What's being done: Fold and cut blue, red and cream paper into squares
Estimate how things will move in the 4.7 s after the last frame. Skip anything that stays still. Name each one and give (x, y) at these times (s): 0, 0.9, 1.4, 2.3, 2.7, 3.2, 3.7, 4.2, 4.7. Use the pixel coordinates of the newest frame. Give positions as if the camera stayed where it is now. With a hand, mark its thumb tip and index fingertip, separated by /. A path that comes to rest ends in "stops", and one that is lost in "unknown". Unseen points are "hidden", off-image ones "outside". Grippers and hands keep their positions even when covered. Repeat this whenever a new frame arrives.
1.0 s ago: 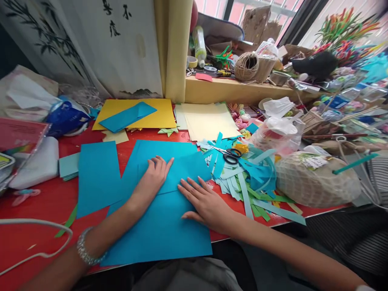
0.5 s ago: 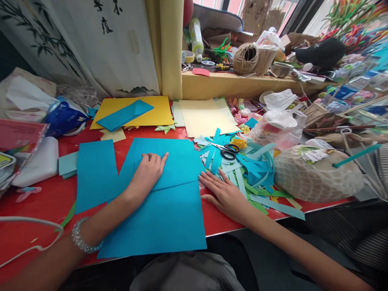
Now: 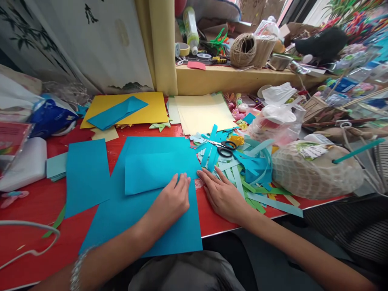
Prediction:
blue paper rectangle: (88, 175) (88, 175) (88, 175) (139, 192) (161, 199) (168, 199) (166, 201) (171, 185) (171, 188)
blue paper rectangle: (161, 171) (161, 171) (161, 171) (160, 185) (185, 204) (154, 231) (149, 241) (153, 217) (151, 219)
left hand: (184, 191)/(191, 180) (125, 221)/(131, 195) (126, 219)/(131, 200) unknown
right hand: (207, 189)/(197, 173) (207, 189)/(197, 172) (204, 192)/(195, 174) (176, 181)/(173, 170) (172, 188)/(174, 165) (169, 181)/(172, 168) (160, 200)/(163, 157) (177, 158)/(172, 158) (176, 159)/(169, 152)

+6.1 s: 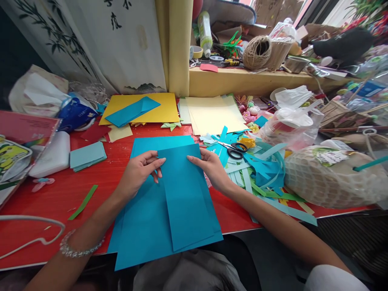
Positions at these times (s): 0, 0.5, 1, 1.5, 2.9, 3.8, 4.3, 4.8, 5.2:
blue paper rectangle: (184, 194) (183, 191) (184, 170) (173, 154) (161, 144) (134, 126) (129, 121) stops
black-handled scissors: (232, 148) (232, 148) (232, 148) (232, 148) (231, 145) (210, 160) (198, 173) stops
left hand: (167, 159)/(164, 154) (164, 157)/(162, 155) (169, 163)/(167, 161) (165, 157)/(160, 163) (156, 154)/(156, 154) (134, 141)/(133, 142) (133, 141)/(133, 136) stops
right hand: (192, 156)/(186, 152) (192, 156)/(184, 150) (191, 158)/(183, 151) (187, 163)/(181, 157) (237, 148)/(238, 144) (207, 169)/(195, 158) (193, 184)/(185, 174) (191, 180)/(184, 174) (191, 182)/(184, 175)

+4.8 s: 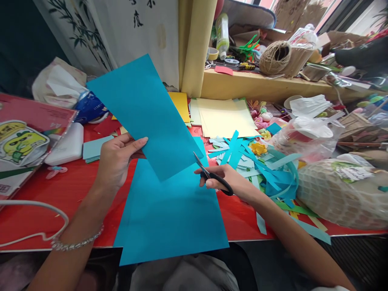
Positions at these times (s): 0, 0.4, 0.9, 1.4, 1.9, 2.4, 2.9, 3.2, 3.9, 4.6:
blue paper rectangle: (146, 117) (146, 117) (146, 117) (143, 117) (146, 119) (144, 120) (151, 126) (157, 130) (163, 137) (163, 138)
left hand: (148, 139)/(147, 134) (148, 139)/(148, 133) (147, 139)/(147, 134) (146, 138)/(146, 134) (147, 139)/(146, 138) (146, 138)/(144, 138) (150, 142)/(148, 144) (153, 143)/(151, 146) (159, 148)/(156, 151) (159, 148)/(156, 152)
right hand: (203, 182)/(194, 175) (203, 184)/(194, 176) (202, 184)/(193, 178) (199, 184)/(194, 179) (197, 185)/(196, 185) (195, 184)/(196, 189) (194, 183)/(196, 188) (194, 180)/(193, 187) (194, 181)/(200, 191) (195, 180)/(201, 194)

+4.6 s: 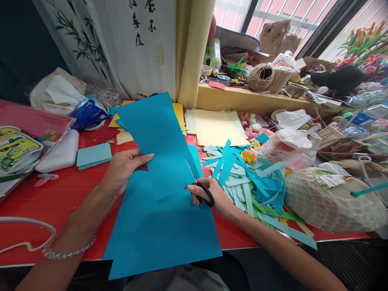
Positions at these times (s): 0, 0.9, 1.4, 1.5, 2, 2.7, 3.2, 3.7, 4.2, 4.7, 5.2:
blue paper rectangle: (159, 146) (165, 151) (166, 151) (166, 151) (169, 155) (170, 156) (171, 157) (173, 159) (174, 161) stops
black-handled scissors: (198, 184) (200, 182) (199, 182) (199, 182) (200, 181) (199, 181) (199, 180) (200, 179) stops
left hand: (155, 156)/(152, 160) (160, 159)/(156, 163) (161, 159)/(157, 163) (161, 160)/(157, 164) (163, 162)/(159, 167) (164, 163)/(161, 167) (164, 163)/(161, 168) (166, 164)/(164, 168) (167, 165)/(164, 171) stops
right hand: (189, 187)/(194, 201) (189, 185)/(195, 197) (188, 186)/(194, 197) (188, 184)/(195, 198) (188, 184)/(196, 190) (188, 184)/(197, 191) (188, 183)/(198, 191) (189, 182)/(204, 191) (190, 182)/(200, 191) (189, 180)/(206, 189) (191, 179)/(202, 191)

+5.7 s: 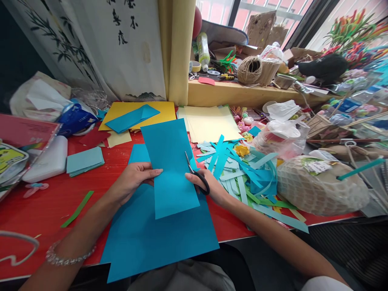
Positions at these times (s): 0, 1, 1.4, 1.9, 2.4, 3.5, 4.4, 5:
blue paper rectangle: (170, 167) (172, 168) (173, 170) (174, 172) (176, 175) (180, 178) (182, 182) (183, 185)
black-handled scissors: (195, 173) (194, 172) (195, 171) (194, 170) (195, 169) (196, 167) (197, 165) (197, 163)
left hand: (164, 170)/(162, 175) (164, 170)/(164, 175) (167, 172)/(166, 176) (168, 172)/(167, 177) (170, 174)/(169, 179) (174, 177)/(172, 183) (176, 181)/(171, 187) (178, 183)/(171, 191)
right hand: (184, 177)/(194, 186) (186, 176)/(189, 183) (187, 174)/(191, 183) (188, 173)/(196, 182) (190, 170)/(194, 181) (194, 167)/(194, 177) (195, 165)/(196, 174) (197, 164)/(196, 171)

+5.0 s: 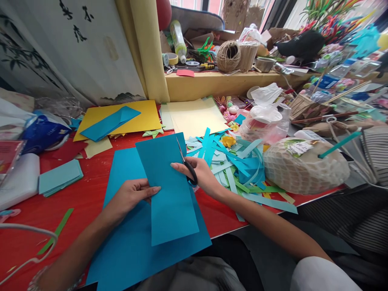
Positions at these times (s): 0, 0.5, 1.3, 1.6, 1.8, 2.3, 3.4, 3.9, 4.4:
blue paper rectangle: (168, 188) (170, 192) (73, 148) (84, 148) (98, 150) (133, 160) (148, 175) (141, 171) (164, 154)
black-handled scissors: (185, 161) (187, 160) (149, 191) (147, 202) stops
thin blue paper offcut strips: hidden hidden (169, 156) (169, 156) (177, 165) (180, 163) (180, 148) (228, 136) hidden
left hand: (161, 187)/(155, 196) (163, 189)/(161, 195) (96, 163)/(90, 164) (103, 163)/(96, 167) (111, 164)/(106, 165) (135, 169)/(129, 175) (143, 180)/(137, 184) (136, 177)/(128, 182) (155, 194)/(150, 171)
right hand: (174, 165)/(178, 172) (178, 162)/(175, 167) (153, 209)/(150, 185) (151, 174)/(163, 170) (168, 155)/(181, 154) (172, 153)/(179, 153) (183, 146)/(184, 139) (227, 138)/(231, 132) (176, 146)/(178, 154)

